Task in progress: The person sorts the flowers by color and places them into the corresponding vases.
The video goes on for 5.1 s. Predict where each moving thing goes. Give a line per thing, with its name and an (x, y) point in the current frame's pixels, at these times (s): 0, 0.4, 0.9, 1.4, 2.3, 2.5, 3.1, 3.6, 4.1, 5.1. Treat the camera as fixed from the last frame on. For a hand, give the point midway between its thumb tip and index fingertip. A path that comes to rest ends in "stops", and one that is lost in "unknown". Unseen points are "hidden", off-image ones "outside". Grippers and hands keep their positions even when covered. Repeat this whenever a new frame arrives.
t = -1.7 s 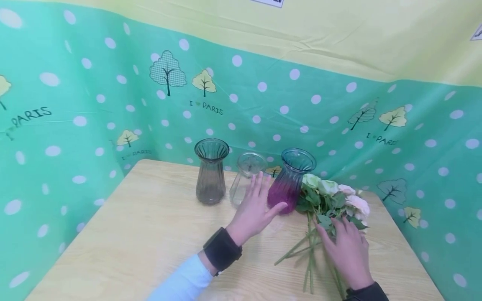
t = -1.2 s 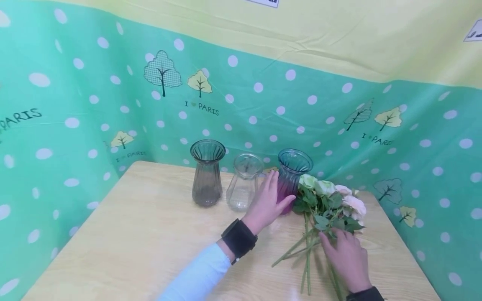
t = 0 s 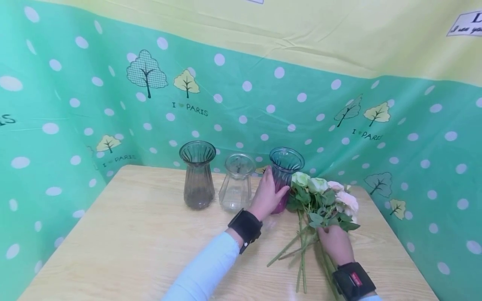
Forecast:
pink peony stem with two blooms and a bud: (346, 201) (346, 201) (346, 201) (346, 200) (344, 198) (344, 198) (346, 200) (364, 193) (386, 173) (387, 150)
right hand: (320, 237) (318, 236) (318, 228) (321, 225) (327, 220) (328, 220) (329, 217) (331, 210) (344, 178) (329, 159)

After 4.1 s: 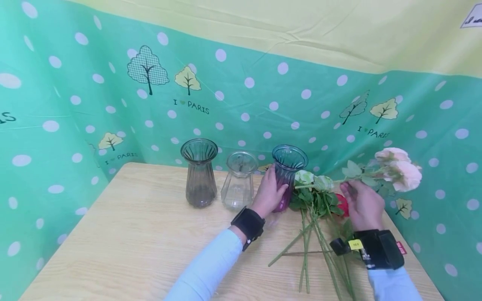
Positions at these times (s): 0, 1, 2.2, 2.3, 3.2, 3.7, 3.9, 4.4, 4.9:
pink peony stem with two blooms and a bud: (393, 173) (394, 149) (377, 130) (377, 130) (369, 126) (362, 125) (359, 124) (346, 121) (324, 133)
right hand: (349, 178) (334, 158) (327, 148) (331, 147) (341, 139) (335, 140) (332, 141) (325, 140) (308, 152)

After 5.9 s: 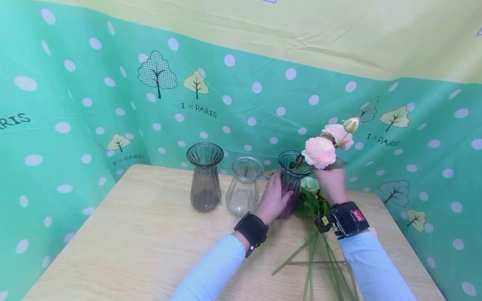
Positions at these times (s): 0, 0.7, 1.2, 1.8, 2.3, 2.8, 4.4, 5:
pale pink single rose: hidden hidden (359, 237) (363, 239) (363, 239) (365, 233) hidden (423, 178)
right hand: (315, 156) (319, 166) (342, 200) (366, 247) (362, 254) (358, 248) unknown

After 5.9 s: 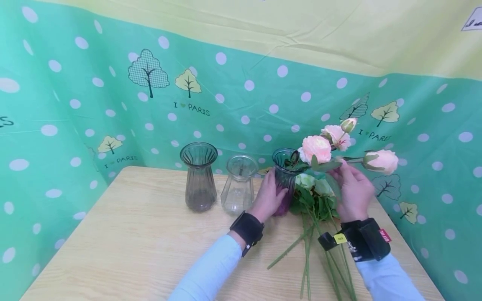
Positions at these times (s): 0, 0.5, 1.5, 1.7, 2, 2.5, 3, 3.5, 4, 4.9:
pale pink single rose: (376, 161) (361, 160) (347, 155) stops
left hand: (278, 178) (278, 177) (278, 176) (278, 177) (278, 177) (278, 177) (272, 179) (249, 186) (228, 183) (231, 180)
right hand: (338, 162) (327, 161) (317, 160) (317, 160) (317, 162) (325, 168) (341, 181) (351, 195) (351, 206) (332, 218)

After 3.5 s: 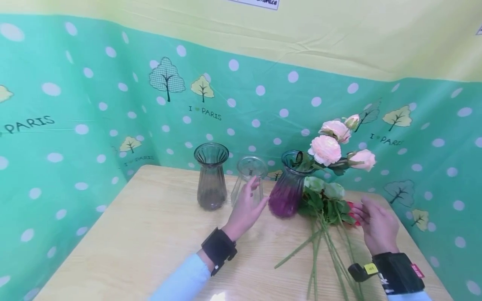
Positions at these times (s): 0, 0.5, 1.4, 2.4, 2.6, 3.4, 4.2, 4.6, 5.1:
greenish-white rose: (334, 191) (334, 191) (334, 191) (333, 190) (333, 190) (335, 188) (388, 179) (386, 173) (403, 180)
left hand: (259, 187) (239, 183) (242, 181) stops
right hand: (361, 198) (360, 209) (342, 222) (339, 229) (342, 230) (347, 224) (350, 200) (343, 192) (354, 180)

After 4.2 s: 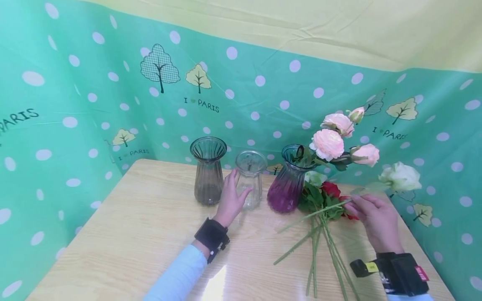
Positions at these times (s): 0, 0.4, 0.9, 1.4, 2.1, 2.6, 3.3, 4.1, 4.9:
greenish-white rose: (396, 178) (395, 172) (416, 181) (404, 177) (379, 173) (366, 167) (334, 153) (302, 130) (272, 120)
right hand: (353, 198) (346, 190) (358, 178) (341, 171) (320, 170) (310, 167) (287, 163) (271, 155) (256, 151)

